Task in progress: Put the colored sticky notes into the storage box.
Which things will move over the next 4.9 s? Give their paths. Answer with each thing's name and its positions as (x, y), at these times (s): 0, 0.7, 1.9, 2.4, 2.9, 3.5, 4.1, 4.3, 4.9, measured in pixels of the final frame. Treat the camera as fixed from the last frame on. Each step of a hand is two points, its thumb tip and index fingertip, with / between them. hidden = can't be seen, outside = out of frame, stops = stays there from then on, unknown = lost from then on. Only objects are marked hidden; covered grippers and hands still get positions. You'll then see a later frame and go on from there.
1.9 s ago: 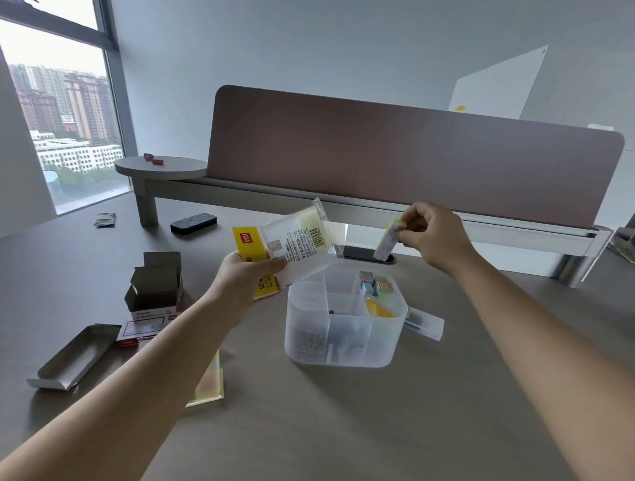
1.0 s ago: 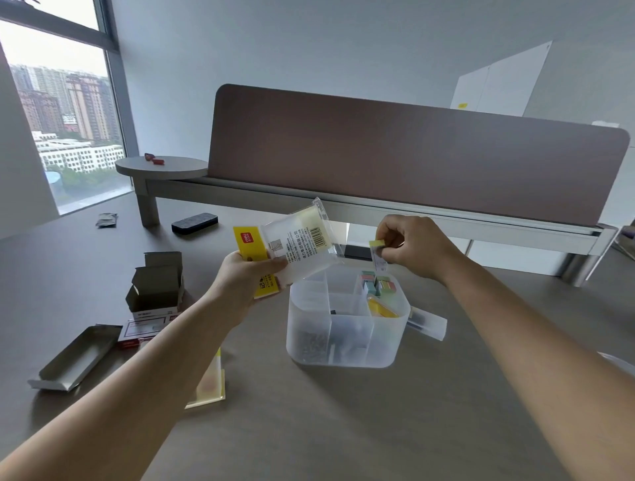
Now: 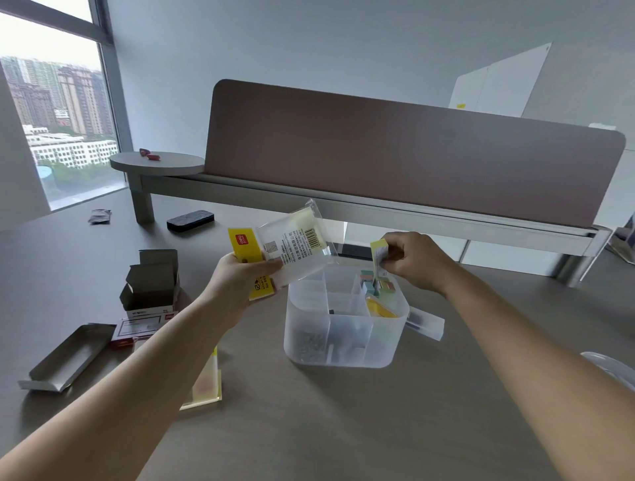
colored sticky notes strip: (379, 256) (380, 253) (380, 262) (379, 263) (380, 263) (380, 264) (380, 264) (380, 263) (376, 272)
right hand: (375, 254)/(380, 261) (379, 259)/(378, 257) (381, 251)/(377, 247) (379, 255)/(385, 243) (384, 282)/(381, 280) (390, 277)/(381, 273) (390, 269)/(388, 264) (377, 260)/(379, 235) (374, 269)/(373, 263)

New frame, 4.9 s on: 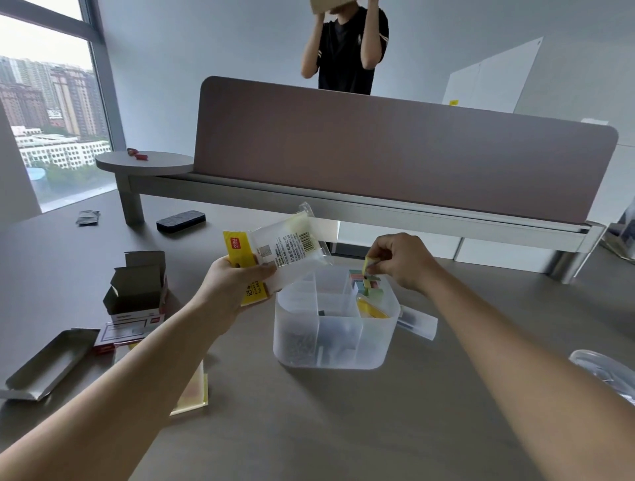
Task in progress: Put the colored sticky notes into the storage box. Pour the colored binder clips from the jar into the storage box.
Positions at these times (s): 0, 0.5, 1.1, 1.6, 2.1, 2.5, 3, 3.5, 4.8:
clear sticky note wrapper with yellow header: (276, 252) (276, 251) (276, 253) (276, 252) (222, 275) (130, 368) (102, 373) stops
clear plastic jar: (606, 379) (606, 379) (606, 379) (606, 379) (606, 379) (606, 379) (606, 379) (606, 379) (389, 376)
clear round jar lid: (607, 370) (607, 370) (607, 370) (607, 370) (607, 370) (607, 370) (607, 370) (607, 370) (403, 360)
colored binder clips: (608, 408) (608, 408) (608, 408) (608, 408) (608, 408) (608, 408) (608, 408) (608, 408) (390, 402)
left hand: (274, 264)/(272, 251) (274, 264)/(272, 251) (275, 265)/(274, 253) (274, 265)/(272, 251) (224, 289)/(224, 280) (118, 381)/(72, 362) (184, 392)/(167, 331) outside/(368, 386) (414, 454)/(388, 373)
right hand: (366, 268)/(364, 262) (369, 257)/(364, 255) (367, 264)/(362, 260) (363, 267)/(366, 250) (376, 268)/(375, 248) (263, 417)/(273, 371) (323, 447)/(333, 394) (485, 394)/(493, 358) (394, 394)/(409, 342)

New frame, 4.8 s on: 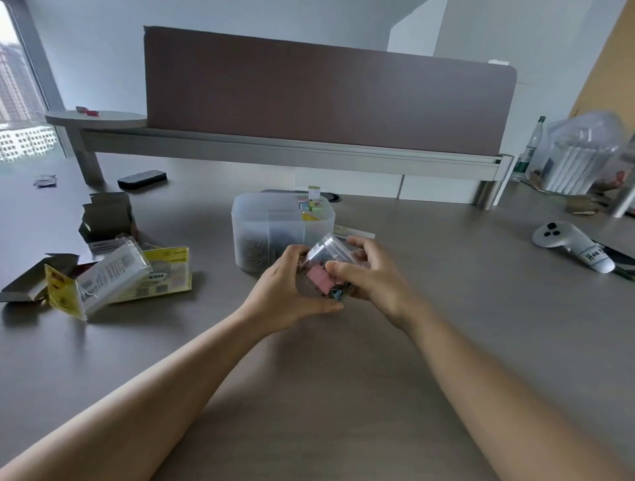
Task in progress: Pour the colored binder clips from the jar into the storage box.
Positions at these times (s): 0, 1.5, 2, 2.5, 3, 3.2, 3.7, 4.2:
clear plastic jar: (329, 269) (280, 276) (261, 274) (242, 232) (228, 198) (228, 188) (254, 182) (267, 187)
clear round jar lid: (337, 252) (304, 247) (334, 290) (337, 297) stops
colored binder clips: (326, 279) (276, 283) (257, 282) (240, 237) (225, 197) (223, 187) (249, 180) (263, 185)
left hand: (340, 302)/(321, 252) (268, 309)/(275, 268) (260, 314)/(258, 260) (242, 251)/(232, 221) (217, 191)/(217, 187) (211, 175)/(227, 177) (241, 161)/(249, 165) (244, 162)/(266, 180)
right hand: (323, 262)/(339, 235) (296, 276)/(290, 229) (318, 310)/(325, 267) (303, 229)/(306, 200) (312, 229)/(305, 227) (307, 214)/(302, 211) (270, 157)/(265, 152) (264, 164)/(264, 161)

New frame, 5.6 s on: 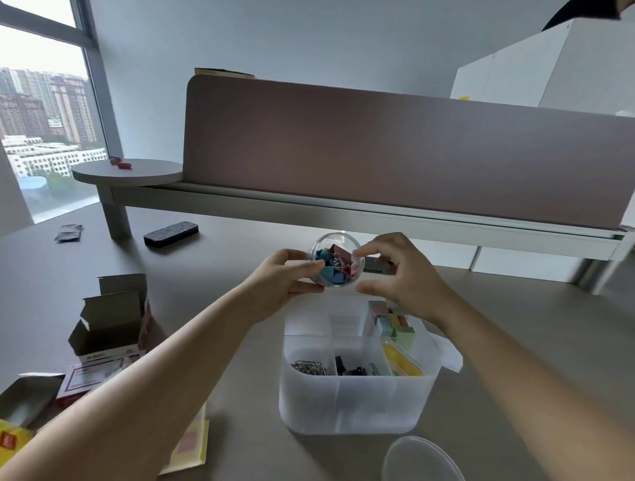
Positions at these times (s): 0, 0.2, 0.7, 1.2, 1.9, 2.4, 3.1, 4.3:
clear plastic jar: (336, 260) (341, 263) (336, 260) (341, 260) (349, 256) (349, 254) (351, 252) (354, 260)
colored binder clips: (336, 265) (341, 268) (338, 269) (341, 270) (350, 277) (348, 274) (349, 275) (354, 335)
left hand: (324, 261)/(318, 257) (330, 270)/(329, 254) (322, 281)/(320, 248) (321, 283)/(327, 244) (330, 290)/(334, 239) (328, 284)/(333, 239) (332, 276)/(339, 237) (336, 284)/(342, 240)
right hand: (350, 282)/(348, 249) (343, 287)/(338, 258) (353, 291)/(353, 278) (375, 264)/(379, 249) (375, 268)/(371, 245) (374, 264)/(369, 241) (375, 271)/(379, 251) (380, 264)/(379, 248)

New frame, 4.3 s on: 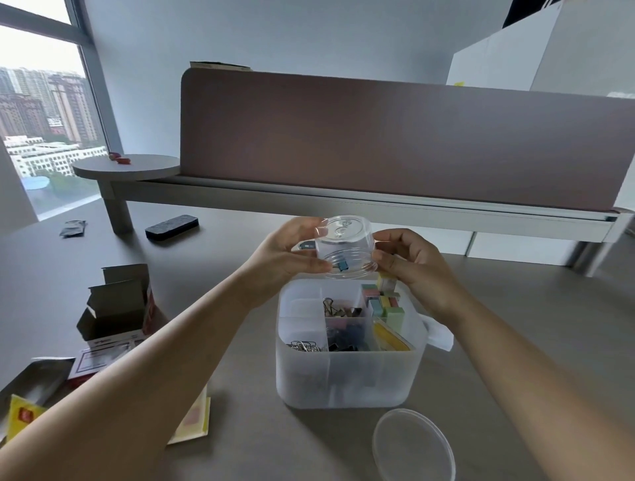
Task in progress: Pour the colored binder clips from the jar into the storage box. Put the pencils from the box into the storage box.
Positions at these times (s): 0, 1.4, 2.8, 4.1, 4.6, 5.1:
clear plastic jar: (345, 245) (241, 392) (89, 428) (81, 449) stops
clear round jar lid: (414, 449) (414, 449) (194, 422) (199, 434) stops
translucent pencil box: (438, 333) (438, 333) (438, 333) (477, 403) (441, 454) (393, 434)
left hand: (328, 268)/(333, 225) (203, 336)/(233, 346) (137, 437)/(89, 341) outside/(342, 430) outside/(358, 399) (363, 446)/(350, 448)
right hand: (370, 247)/(369, 233) (284, 360)/(277, 316) (186, 457)/(196, 373) (502, 450)/(507, 424) outside/(464, 449) (443, 448)/(468, 418)

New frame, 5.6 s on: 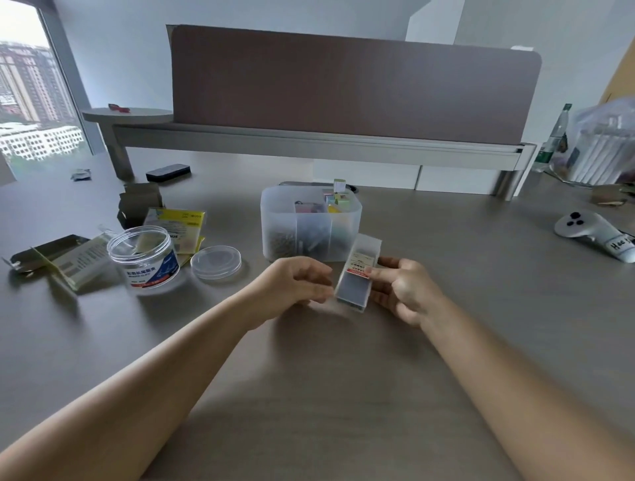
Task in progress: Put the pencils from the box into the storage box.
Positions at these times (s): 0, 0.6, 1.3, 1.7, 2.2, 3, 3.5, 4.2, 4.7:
translucent pencil box: (358, 272) (344, 283) (325, 265) (325, 268) (323, 270) (328, 276) (329, 261) (334, 279) (332, 269)
left hand: (333, 292)/(337, 270) (321, 276)/(317, 244) (313, 256)/(310, 245) (313, 260)/(312, 250) (311, 264)/(312, 253) (312, 276)/(310, 253) (312, 281)/(311, 247) (320, 249)/(335, 275) (322, 248)/(337, 262)
right hand: (360, 270)/(360, 258) (350, 276)/(347, 267) (335, 272)/(332, 265) (339, 273)/(339, 275) (340, 275)/(339, 278) (337, 280)/(333, 268) (355, 240)/(362, 252) (357, 233)/(361, 237) (347, 257)/(366, 245)

